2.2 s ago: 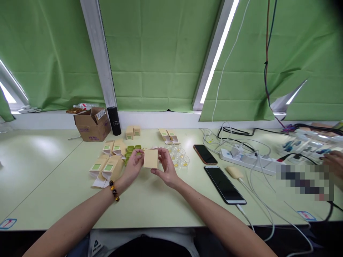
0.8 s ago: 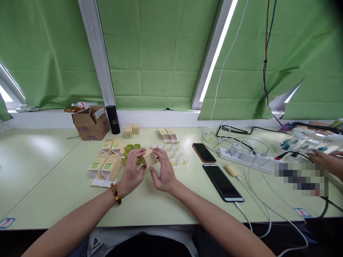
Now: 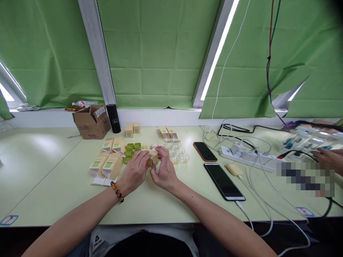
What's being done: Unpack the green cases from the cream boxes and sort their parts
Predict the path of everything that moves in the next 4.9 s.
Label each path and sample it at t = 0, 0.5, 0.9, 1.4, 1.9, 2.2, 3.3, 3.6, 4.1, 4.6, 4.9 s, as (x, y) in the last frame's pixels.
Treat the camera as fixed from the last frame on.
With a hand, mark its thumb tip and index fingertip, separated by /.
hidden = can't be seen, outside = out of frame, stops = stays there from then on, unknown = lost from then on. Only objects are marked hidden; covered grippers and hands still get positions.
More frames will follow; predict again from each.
cream box with green label: (153, 157) (152, 158) (151, 158) (151, 155) (151, 155) (147, 153) (145, 152) (141, 146) (139, 144) (140, 147) (145, 154)
green case base: hidden hidden hidden hidden hidden (146, 153) (152, 153) (159, 153) (149, 171) stops
clear plastic case cover: hidden hidden hidden hidden hidden hidden hidden (155, 154) (149, 176) stops
left hand: (146, 164)/(153, 155) (146, 165)/(152, 155) (147, 164)/(150, 152) (147, 162)/(149, 153) (146, 161)/(147, 145) (143, 159)/(142, 143) (138, 159)/(149, 146) (134, 153)/(137, 140) (137, 152)/(130, 139) (136, 148)/(141, 144) (139, 150)/(142, 144)
right hand: (154, 166)/(155, 149) (155, 166)/(155, 149) (159, 159)/(161, 147) (170, 148)/(170, 143) (165, 155)/(154, 154) (163, 158)/(153, 162) (157, 151)/(158, 153) (163, 148)/(164, 151) (152, 167)/(152, 168) (153, 159)/(151, 155) (150, 158)/(147, 154)

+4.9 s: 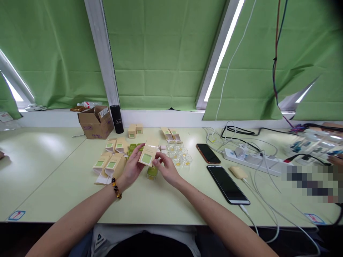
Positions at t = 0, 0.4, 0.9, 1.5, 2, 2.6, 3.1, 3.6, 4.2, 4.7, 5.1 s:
cream box with green label: (148, 155) (150, 155) (152, 152) (153, 151) (153, 152) (154, 151) (154, 151) (154, 150) (154, 155) (156, 152) (155, 149)
left hand: (141, 151)/(144, 145) (143, 152)/(145, 146) (145, 154)/(145, 146) (149, 160)/(148, 147) (150, 162)/(148, 148) (149, 161)/(148, 147) (150, 165)/(149, 147) (151, 162)/(149, 148) (153, 164)/(149, 147) (148, 158)/(150, 154) (150, 158)/(147, 157)
right hand: (152, 159)/(150, 155) (157, 156)/(155, 152) (155, 157)/(154, 150) (156, 156)/(155, 149) (155, 156)/(155, 149) (156, 155)/(155, 149) (158, 153)/(155, 149) (157, 153)/(159, 150) (158, 152)/(156, 149) (160, 152)/(160, 148) (159, 155)/(160, 152)

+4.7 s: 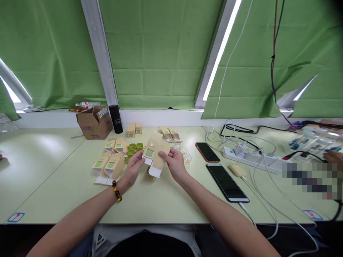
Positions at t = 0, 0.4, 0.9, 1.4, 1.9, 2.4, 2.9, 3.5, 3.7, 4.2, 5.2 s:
cream box with green label: (155, 151) (155, 149) (154, 164) (156, 162) (148, 119) (153, 133) (159, 134) stops
left hand: (147, 157)/(150, 153) (149, 157)/(146, 157) (138, 156)/(144, 159) (141, 156)/(148, 159) (145, 129)/(143, 129) (154, 132)/(151, 132) (158, 131)/(156, 130) (153, 128)/(152, 126) (145, 125)/(146, 122) (138, 148)/(137, 151) (142, 150)/(148, 149)
right hand: (160, 151)/(160, 147) (159, 154)/(160, 151) (158, 160)/(163, 153) (161, 157)/(162, 152) (158, 159)/(157, 160) (154, 169)/(151, 170) (154, 170)/(151, 170) (158, 164)/(155, 164) (159, 159)/(157, 160) (156, 163)/(153, 163) (151, 181)/(149, 163)

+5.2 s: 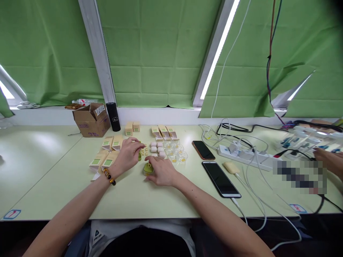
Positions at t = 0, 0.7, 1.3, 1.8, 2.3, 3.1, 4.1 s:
green case base: (148, 168) (150, 153) (143, 147) (146, 149) (148, 154) (144, 157) (136, 149)
clear plastic case cover: (148, 173) (149, 157) (143, 151) (147, 153) (147, 157) (149, 153) (152, 149)
left hand: (139, 148)/(145, 147) (150, 165)/(148, 150) (139, 148)/(145, 149) (143, 152)/(142, 145) (150, 161)/(144, 153) (143, 150)/(143, 153) (135, 145)/(134, 149)
right hand: (147, 178)/(146, 161) (148, 160)/(152, 150) (158, 153)/(154, 147) (155, 154)/(154, 149) (148, 160)/(151, 151) (146, 160)/(153, 148) (153, 153)/(154, 151)

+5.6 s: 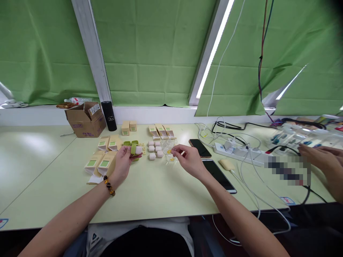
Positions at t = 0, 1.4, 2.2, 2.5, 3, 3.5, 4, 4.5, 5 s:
green case base: (134, 148) (137, 152) (147, 155) stops
clear plastic case cover: (171, 155) (184, 164) stops
pale pink insert: (139, 150) (141, 151) (147, 154) (148, 153) (146, 152) (143, 154) (145, 156) (145, 157) (143, 153)
left hand: (133, 145)/(132, 149) (140, 152)/(143, 148) (140, 155)/(141, 147) (141, 157)/(144, 148) (143, 158)/(146, 147) (144, 158)/(145, 149) (143, 159)/(149, 151) (144, 160)/(150, 152) (141, 157)/(144, 149)
right hand: (172, 150)/(171, 154) (141, 161)/(142, 146) (147, 159)/(148, 149) (146, 159)/(148, 148) (148, 157)/(148, 148) (149, 153)/(147, 148) (146, 156)/(145, 146) (148, 156)/(142, 149) (144, 159)/(142, 147)

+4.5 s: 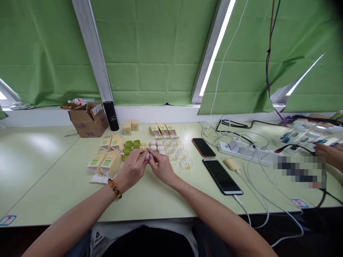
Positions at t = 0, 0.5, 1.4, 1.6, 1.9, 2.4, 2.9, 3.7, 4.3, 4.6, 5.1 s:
green case base: (149, 152) (149, 153) (151, 150) (152, 149) (159, 145) (170, 137) (170, 138) (162, 141) (147, 154) stops
pale pink insert: (147, 156) (144, 153) (130, 144) (129, 144) (136, 144) (158, 160) (160, 161) (164, 161) hidden hidden hidden
left hand: (146, 159)/(152, 152) (143, 156)/(146, 148) (130, 145)/(130, 139) (130, 145)/(129, 141) (136, 145)/(131, 138) (159, 162)/(160, 158) (166, 163)/(166, 158) (148, 156)/(149, 152) (145, 160)/(148, 147) (144, 157)/(145, 151) (146, 153)/(146, 162)
right hand: (149, 155)/(144, 149) (146, 158)/(144, 147) (152, 153)/(152, 146) (153, 152)/(153, 146) (160, 147)/(161, 139) (171, 139)/(172, 133) (170, 139)/(171, 134) (163, 144)/(163, 136) (151, 158)/(151, 148) (149, 160)/(149, 148) (147, 160)/(149, 147)

